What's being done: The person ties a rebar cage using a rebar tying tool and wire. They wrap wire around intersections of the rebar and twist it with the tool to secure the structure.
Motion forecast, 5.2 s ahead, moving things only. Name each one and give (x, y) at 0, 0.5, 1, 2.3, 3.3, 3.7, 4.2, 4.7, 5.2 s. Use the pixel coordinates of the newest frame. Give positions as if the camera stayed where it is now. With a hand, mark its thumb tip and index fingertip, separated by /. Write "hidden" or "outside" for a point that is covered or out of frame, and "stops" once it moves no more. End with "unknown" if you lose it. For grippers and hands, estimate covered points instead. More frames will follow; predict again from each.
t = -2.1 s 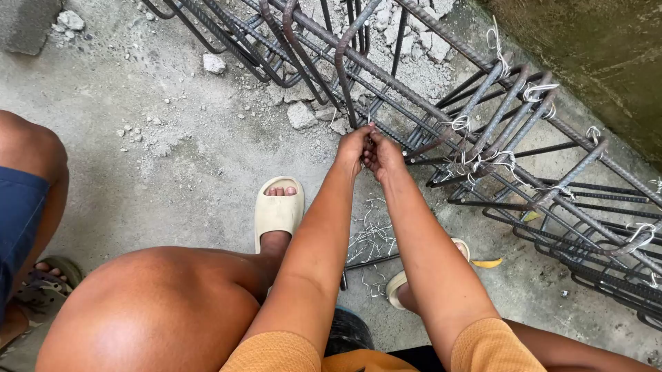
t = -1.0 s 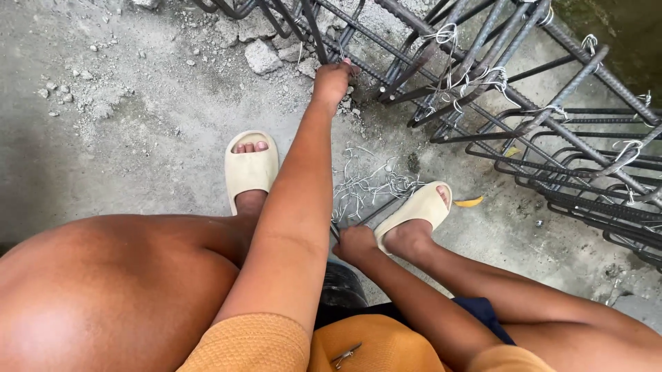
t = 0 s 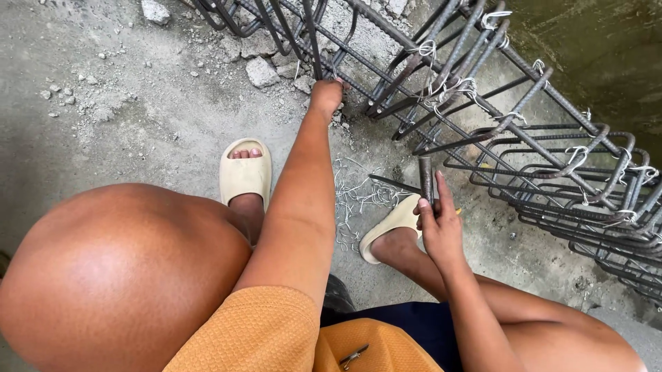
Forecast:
T-handled metal rebar tying hook: (405, 187) (387, 200) (387, 195) (375, 120) (366, 110) (360, 115) (361, 123) (419, 135) (445, 137)
left hand: (343, 84)/(344, 94) (349, 80)/(350, 91) (342, 76)/(351, 81) (344, 76)/(347, 82) (345, 77)/(349, 85) (342, 73)/(349, 84) (334, 83)/(350, 85) (328, 82)/(337, 87) (326, 81)/(311, 86)
right hand: (426, 203)/(440, 176) (415, 238)/(412, 209) (406, 214)/(402, 201) (395, 165)/(395, 140) (405, 168)/(398, 131) (394, 171)/(384, 136) (375, 164)/(364, 139) (387, 165)/(379, 157) (338, 169)/(336, 159)

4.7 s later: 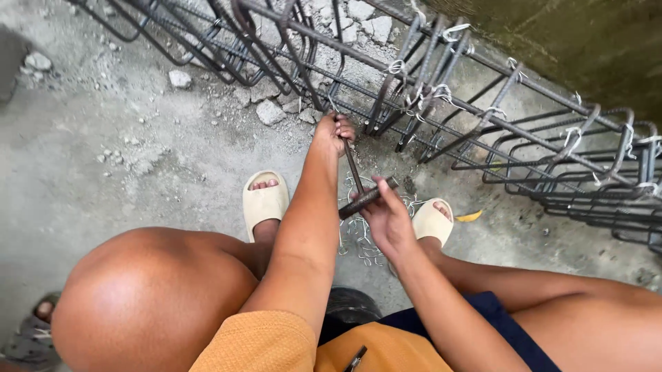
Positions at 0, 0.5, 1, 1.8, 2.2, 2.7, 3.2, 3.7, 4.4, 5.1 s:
T-handled metal rebar tying hook: (355, 174) (350, 163) (335, 159) (361, 165) (363, 163) (364, 157) (367, 154) (371, 155) (370, 142) (359, 151)
looped silver tie wire: (334, 107) (327, 108) hidden hidden hidden hidden hidden hidden (317, 89) (315, 114)
left hand: (330, 113)/(338, 116) (327, 112)/(315, 120) (330, 86)/(320, 86) (321, 121)/(316, 115) (337, 116)/(336, 110) (345, 89)/(348, 83) (343, 81)/(343, 76) (345, 89)/(335, 86) (309, 95)/(300, 97) (310, 132)/(306, 133)
right hand: (386, 184)/(379, 177) (343, 194)/(340, 185) (335, 206)/(328, 189) (375, 190)/(368, 177) (377, 189)/(371, 172) (382, 187)/(376, 170) (385, 180)/(375, 163) (381, 175)/(379, 166) (381, 180)/(371, 170) (376, 184)/(370, 172)

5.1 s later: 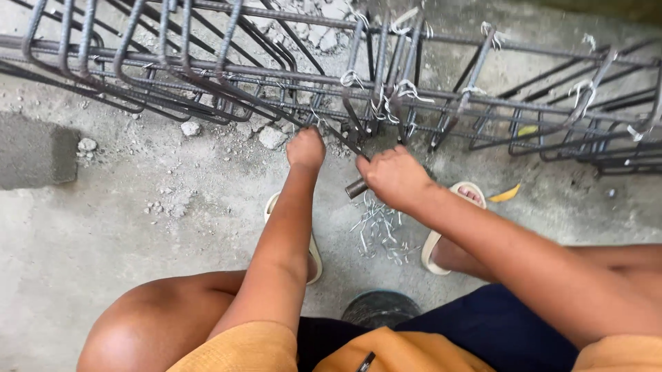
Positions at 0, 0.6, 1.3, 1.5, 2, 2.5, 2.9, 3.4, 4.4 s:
T-handled metal rebar tying hook: (350, 146) (353, 154) (364, 136) (356, 139) (350, 148) (353, 158) (338, 160) (336, 146) (360, 152)
looped silver tie wire: (314, 119) (309, 125) (305, 115) (324, 93) (329, 105) (329, 103) (327, 99) (327, 92) (296, 118)
left hand: (314, 137)/(313, 139) (340, 135)/(343, 131) (346, 115)/(352, 120) (325, 98)/(337, 112) (333, 113)/(331, 106) (327, 114)/(329, 106) (328, 111)/(328, 103) (326, 103)/(330, 94) (338, 105)/(344, 105)
right hand: (374, 172)/(366, 162) (372, 185)/(349, 163) (401, 150)/(396, 151) (405, 152)/(396, 153) (386, 160)/(374, 153) (367, 182)/(358, 165) (346, 193)/(340, 194) (360, 188)/(354, 146) (354, 192)/(348, 142)

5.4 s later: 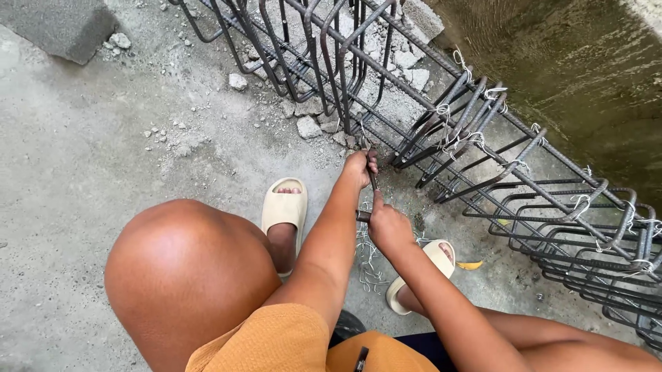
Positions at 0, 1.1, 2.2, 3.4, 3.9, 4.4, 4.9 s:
T-handled metal rebar tying hook: (374, 184) (360, 183) (330, 210) (325, 225) (322, 224) stops
rectangular steel rebar stirrup: (340, 54) (347, 38) (335, 34) (391, 67) (392, 69) (390, 70) (388, 60)
left hand: (363, 150)/(375, 151) (333, 23)/(329, 22) (319, 25)/(309, 15) (395, 62)/(378, 65) (404, 56)/(376, 61) (408, 46)/(389, 55) (409, 37)/(372, 51)
right hand: (376, 218)/(380, 191) (369, 210)/(366, 204) (347, 240)/(337, 222) (333, 265)/(327, 244) (330, 267)/(331, 235) stops

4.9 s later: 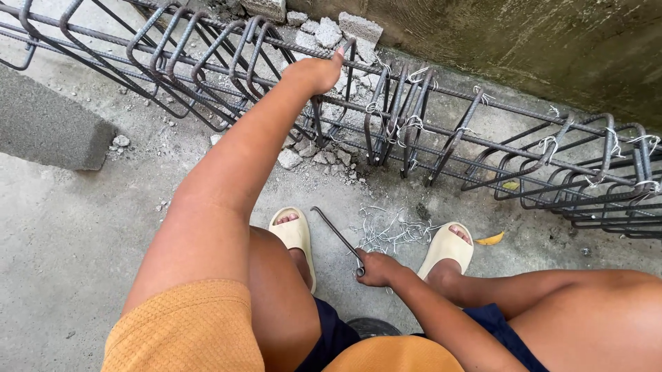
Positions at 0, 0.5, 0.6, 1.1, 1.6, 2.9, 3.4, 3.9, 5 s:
T-handled metal rebar tying hook: (340, 238) (341, 236) (341, 236) (341, 235) (342, 236) (344, 259) stops
bent length of silver tie wire: hidden hidden hidden hidden hidden (369, 214) (375, 190) (378, 178) (446, 193)
rectangular steel rebar stirrup: (327, 79) (322, 78) (323, 78) (318, 73) (320, 74) (285, 94) (293, 91) (301, 98) (291, 108)
left hand: (340, 51)/(322, 74) (334, 59)/(310, 96) (337, 60)/(310, 98) (329, 50)/(307, 85) (329, 53)/(309, 83) (293, 47)/(285, 62) (312, 38)/(305, 39) (307, 115)/(293, 122) (319, 145)/(316, 148)
right hand: (360, 278)/(359, 252) (362, 275)/(359, 250) (362, 276)/(360, 248) (365, 276)/(360, 248) (365, 274)/(362, 248) (382, 219)/(380, 210) (387, 203)/(389, 200) (398, 182)/(402, 180) (487, 197)/(483, 189)

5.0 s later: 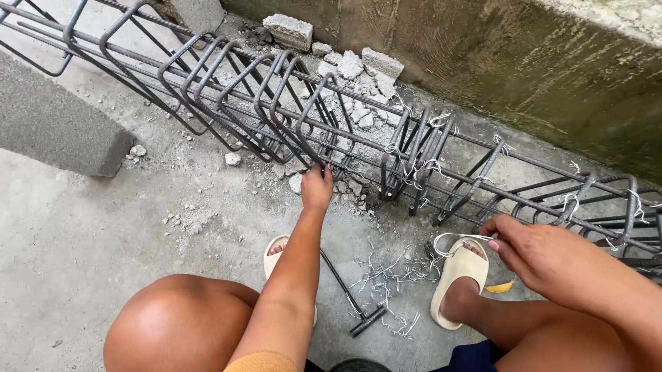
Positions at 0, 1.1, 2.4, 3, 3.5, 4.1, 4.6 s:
bent length of silver tie wire: (455, 239) (507, 247) (484, 206) (443, 212) (416, 208) (431, 211) (486, 239)
rectangular steel rebar stirrup: (302, 129) (323, 141) (331, 121) (332, 127) (369, 148) (353, 142) (353, 142)
left hand: (327, 168)/(324, 171) (331, 168)/(326, 172) (261, 143)/(253, 143) (338, 154)/(326, 145) (354, 163)/(351, 158) (214, 125)/(212, 130) (258, 130)/(265, 136)
right hand: (498, 248)/(495, 238) (537, 262)/(531, 248) (518, 215)/(519, 211) (471, 225)/(472, 220) (448, 222)/(449, 213) (469, 223)/(464, 211) (519, 251)/(509, 244)

